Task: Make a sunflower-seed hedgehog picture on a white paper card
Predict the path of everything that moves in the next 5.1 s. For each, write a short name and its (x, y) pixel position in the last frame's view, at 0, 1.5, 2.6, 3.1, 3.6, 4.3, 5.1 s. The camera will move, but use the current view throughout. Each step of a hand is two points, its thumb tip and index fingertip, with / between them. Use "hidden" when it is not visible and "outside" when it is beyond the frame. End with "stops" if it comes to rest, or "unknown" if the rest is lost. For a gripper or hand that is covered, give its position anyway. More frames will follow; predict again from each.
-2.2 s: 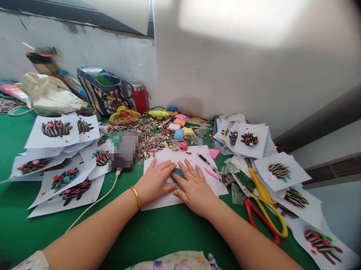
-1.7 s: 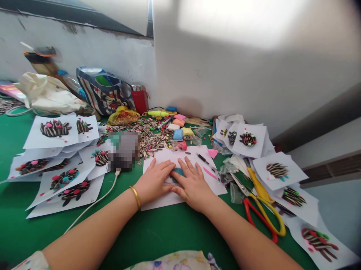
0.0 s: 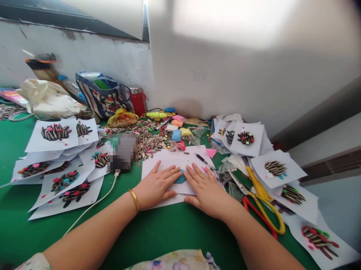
left hand: (177, 194)/(185, 175) (176, 190)/(181, 168) (175, 190)/(180, 167) (175, 190)/(180, 167) (177, 190)/(180, 169) (175, 190)/(180, 167) (174, 188)/(182, 173)
right hand: (184, 198)/(184, 173) (176, 180)/(178, 161) (186, 184)/(175, 181) (186, 187)/(176, 185) (184, 189)/(173, 186) (193, 184)/(181, 182) (186, 189)/(180, 173)

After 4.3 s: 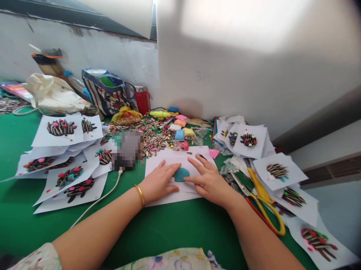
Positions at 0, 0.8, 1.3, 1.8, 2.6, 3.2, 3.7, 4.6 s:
small plastic bag of black clay: (228, 178) (228, 178) (228, 174) (223, 173) (186, 167) (187, 171) (191, 170) (190, 173)
left hand: (178, 189)/(183, 166) (177, 186)/(185, 172) (177, 182)/(183, 162) (167, 160)/(164, 168) (182, 156)/(179, 164) (181, 167)/(179, 169) (180, 169)/(183, 169) (183, 175)/(186, 172)
right hand: (196, 183)/(184, 181) (189, 188)/(183, 172) (222, 176)/(221, 170) (220, 170)/(219, 171) (181, 171)/(182, 163) (184, 175)/(184, 173) (188, 171)/(189, 168) (185, 175)/(189, 174)

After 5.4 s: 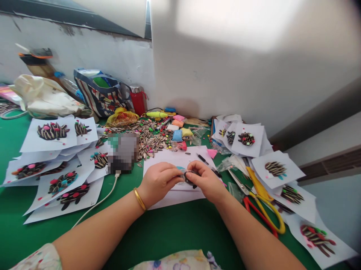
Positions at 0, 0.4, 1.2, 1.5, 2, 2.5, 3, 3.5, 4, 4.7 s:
small plastic bag of black clay: (190, 178) (188, 178) (191, 173) (190, 174) (188, 175) (193, 170) (207, 158) stops
left hand: (183, 178)/(182, 174) (182, 178)/(180, 179) (176, 166)/(178, 167) (180, 171)/(183, 170) (180, 175)/(185, 173) (175, 162)/(176, 162) (180, 163)/(182, 166) (186, 175)/(186, 179) (185, 173)/(182, 176) (184, 174)/(184, 179)
right hand: (186, 174)/(189, 173) (183, 178)/(188, 176) (188, 169)/(193, 169) (188, 169)/(191, 169) (182, 175)/(185, 173) (191, 165)/(191, 163) (204, 157)/(204, 148) (181, 179)/(179, 173) (183, 178)/(176, 166) (186, 176)/(179, 172)

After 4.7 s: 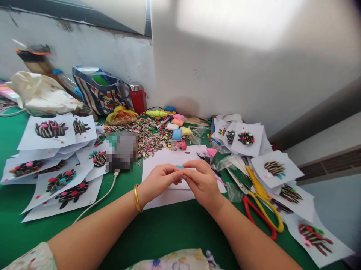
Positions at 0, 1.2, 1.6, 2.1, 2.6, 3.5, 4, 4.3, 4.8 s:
white paper card with blue clay hedgehog body: (180, 181) (180, 181) (180, 181) (180, 181) (180, 181) (175, 176) (175, 176) (176, 176) (177, 181)
left hand: (183, 173)/(183, 178) (166, 168)/(171, 170) (165, 170)/(177, 162) (165, 169)/(176, 162) (165, 168)/(176, 162) (166, 169)/(175, 162) (166, 170)/(175, 162) (168, 171)/(176, 162) (179, 174)/(181, 170)
right hand: (185, 175)/(178, 171) (193, 170)/(185, 167) (196, 173)/(185, 165) (198, 173)/(186, 164) (195, 173)/(184, 165) (195, 172)/(186, 167) (193, 169)/(186, 160) (187, 166)/(186, 163) (184, 172)/(180, 171)

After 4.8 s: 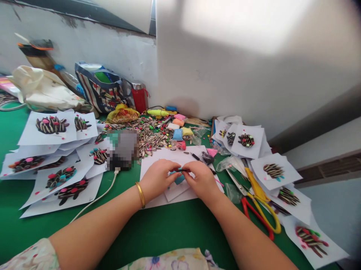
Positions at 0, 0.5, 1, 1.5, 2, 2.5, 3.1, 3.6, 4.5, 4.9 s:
small strip of black clay: (183, 170) (183, 173) (189, 168) (190, 173) (189, 169) (191, 166) (194, 165) (189, 168) (188, 174) (188, 174)
left hand: (179, 174)/(181, 170) (179, 175)/(183, 175) (176, 166)/(177, 172) (176, 171)/(177, 172) (178, 171)/(179, 172) (174, 165)/(175, 163) (178, 173)/(182, 168) (177, 171)/(180, 170) stops
right hand: (185, 172)/(181, 170) (185, 176)/(181, 174) (191, 170)/(189, 170) (191, 174)/(189, 175) (191, 170)/(189, 170) (194, 168)/(191, 167) (196, 165)/(193, 164) (192, 168)/(190, 170) (190, 174)/(190, 176) (193, 175)/(187, 173)

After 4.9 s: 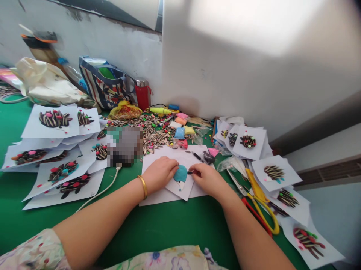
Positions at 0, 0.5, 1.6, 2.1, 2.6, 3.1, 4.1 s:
right hand: (194, 174)/(188, 172) (193, 175)/(187, 172) (195, 177)/(189, 170) (194, 179)/(189, 173) (197, 177)/(191, 170) (192, 174)/(191, 175) (193, 192)/(191, 174)

